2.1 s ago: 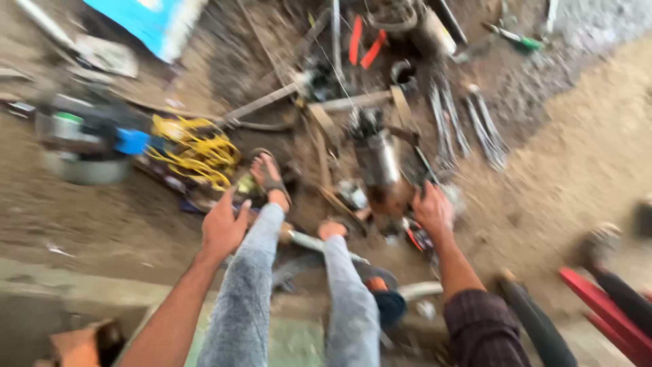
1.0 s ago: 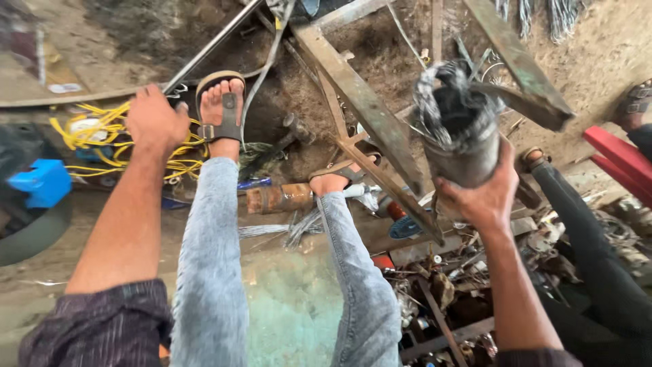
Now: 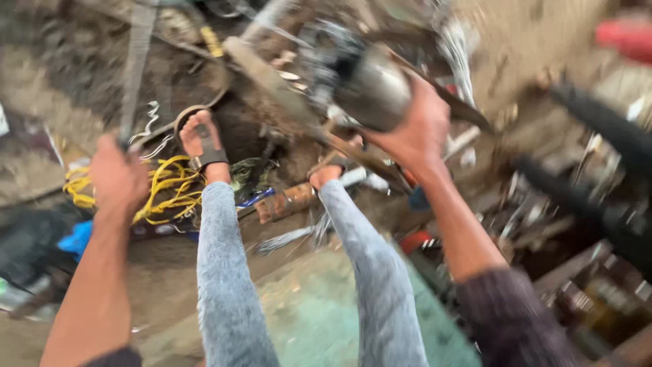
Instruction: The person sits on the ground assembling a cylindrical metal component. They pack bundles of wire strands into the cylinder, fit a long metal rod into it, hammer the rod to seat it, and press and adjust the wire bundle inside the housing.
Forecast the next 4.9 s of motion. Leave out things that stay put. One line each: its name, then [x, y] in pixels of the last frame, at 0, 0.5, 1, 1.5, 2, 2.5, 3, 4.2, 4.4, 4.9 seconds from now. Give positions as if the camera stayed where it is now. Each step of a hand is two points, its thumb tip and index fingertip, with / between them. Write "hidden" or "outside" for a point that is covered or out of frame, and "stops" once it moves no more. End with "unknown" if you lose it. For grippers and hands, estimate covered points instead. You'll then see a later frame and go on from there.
rusty metal cylinder housing with wires: [373, 92] [393, 108] stops
long steel rod: [137, 61] [19, 219] outside [39, 198] [472, 273] [477, 192] [457, 173] [464, 133] [439, 113] [342, 105]
left hand: [134, 150]/[119, 150] [34, 189]/[18, 181] [39, 135]/[16, 137] [42, 245]/[14, 253] [376, 251]/[367, 244] [397, 158]/[411, 145] [381, 135]/[410, 110] [398, 125]/[406, 112] [407, 129]/[422, 114] [437, 147]/[430, 140]
right hand: [363, 131]/[411, 69] [343, 189]/[388, 148] [343, 228]/[351, 204] [325, 235]/[325, 217] [538, 215]/[508, 196] [531, 211]/[511, 200] [477, 181]/[458, 178] [334, 206]/[324, 208] [301, 197]/[296, 203] [255, 134]/[261, 143]

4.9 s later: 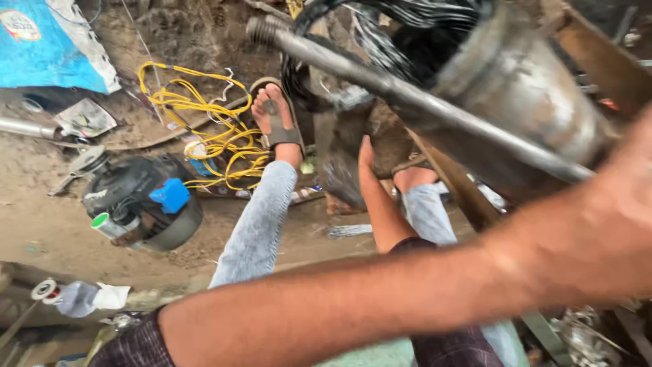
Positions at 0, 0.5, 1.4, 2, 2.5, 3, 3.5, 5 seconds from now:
long steel rod: [448, 112] [497, 135] [551, 110] [582, 173] outside [651, 250] [595, 209] [574, 163]
heavy hammer with black handle: hidden [351, 174] outside outside hidden outside hidden hidden
left hand: [636, 225]/[623, 205] [618, 189]/[592, 179] [499, 149]/[499, 133] [571, 196]/[608, 156] [627, 246]/[631, 222] outside outside outside
right hand: [341, 117]/[349, 127] [354, 133]/[354, 147] outside outside outside outside outside outside

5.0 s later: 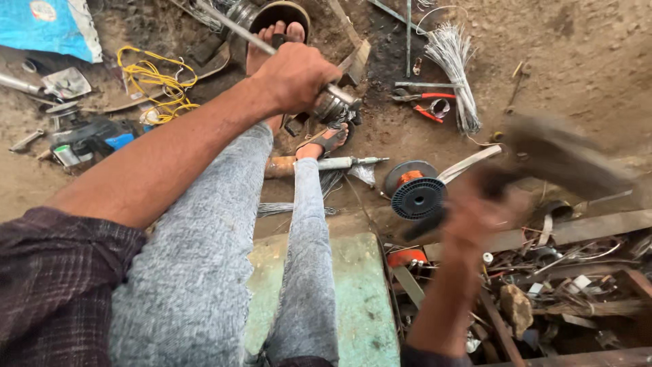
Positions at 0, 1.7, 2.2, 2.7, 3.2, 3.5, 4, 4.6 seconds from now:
long steel rod: [265, 47] [316, 43] [286, 32] [285, 30] [284, 28] [247, 9] [290, 26] [265, 25]
heavy hammer with black handle: [499, 181] [579, 168] [526, 169] [391, 126] [586, 108] [385, 152] [582, 74] [597, 171]
left hand: [319, 95]/[322, 88] [329, 63]/[340, 46] [321, 51]/[331, 41] [307, 44]/[312, 28] [322, 49]/[327, 43] [320, 33]/[321, 7] [319, 48]/[323, 42] [316, 52]/[319, 46]
right hand: [492, 182]/[495, 182] [606, 196]/[602, 185] [528, 152]/[529, 163] [377, 127]/[384, 139] [607, 174]/[608, 169] [376, 143]/[377, 142] [595, 149]/[612, 138] [576, 142]/[577, 149]

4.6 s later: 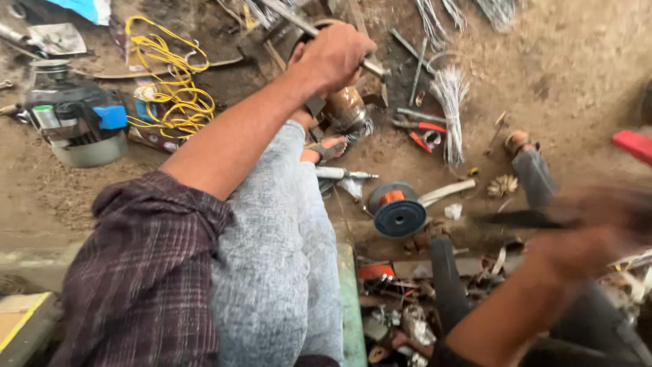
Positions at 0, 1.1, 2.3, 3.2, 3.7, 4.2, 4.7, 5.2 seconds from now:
long steel rod: [311, 31] hidden [320, 38] [299, 25] [298, 23] [304, 12] [311, 0] [292, 10]
heavy hammer with black handle: [591, 217] [392, 152] [594, 186] [426, 153] [527, 187] [524, 143] [414, 114] [387, 107]
left hand: [353, 66]/[357, 62] [337, 71]/[339, 63] [346, 64]/[350, 59] [339, 61]/[349, 51] [337, 62]/[342, 50] unknown
right hand: [578, 190]/[576, 196] [383, 142]/[387, 153] [625, 197]/[604, 202] [410, 136]/[409, 151] [538, 162]/[512, 177] [504, 128]/[498, 138] [398, 101]/[401, 107] [384, 92]/[386, 100]

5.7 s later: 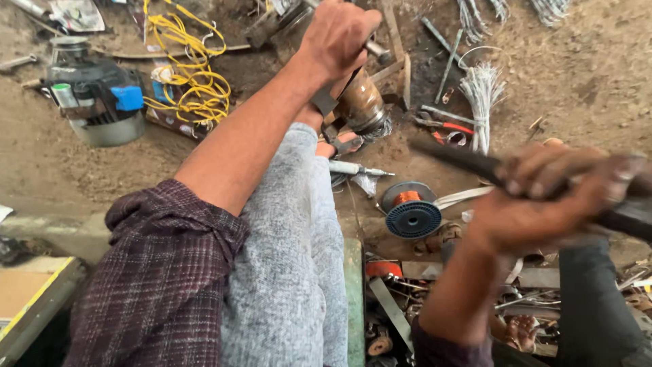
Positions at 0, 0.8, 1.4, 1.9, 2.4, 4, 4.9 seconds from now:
long steel rod: [336, 18] [331, 15] [328, 13] [323, 3] [319, 2] hidden [314, 3]
heavy hammer with black handle: [565, 194] [402, 113] [455, 116] [564, 164] [566, 158] [397, 91] [520, 83]
left hand: [363, 49]/[363, 34] [365, 35]/[367, 9] [357, 30]/outside [356, 36]/[351, 13] [346, 32]/[343, 8] [339, 16]/outside [322, 22]/outside
right hand: [570, 155]/[551, 158] [390, 104]/[404, 110] [427, 80]/[421, 98] [634, 156]/[575, 172] [497, 117]/[487, 117] [383, 91]/[396, 91] [475, 48]/[485, 66]

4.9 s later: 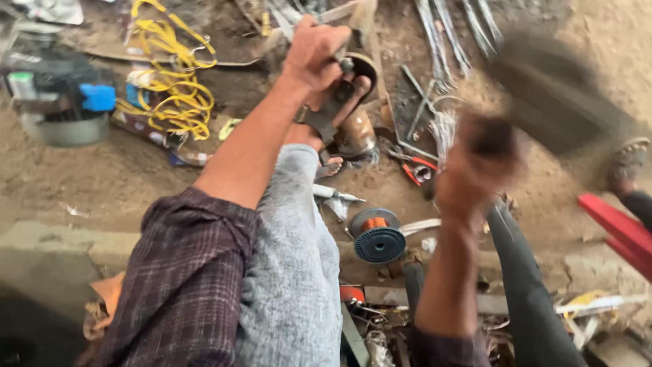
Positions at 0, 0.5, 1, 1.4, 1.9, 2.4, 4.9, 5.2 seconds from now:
long steel rod: [328, 49] [329, 34] [329, 18] [333, 20] [330, 5] [312, 22] hidden [312, 31]
heavy hammer with black handle: [494, 138] [414, 105] [400, 79] [529, 105] [441, 129] [419, 206] [389, 257] [378, 269]
right hand: [466, 109]/[469, 122] [392, 106]/[407, 121] [385, 86]/[396, 89] [511, 48]/[507, 63] [420, 123]/[430, 126] [405, 188]/[409, 206] [400, 234]/[391, 239] [386, 248]/[380, 250]

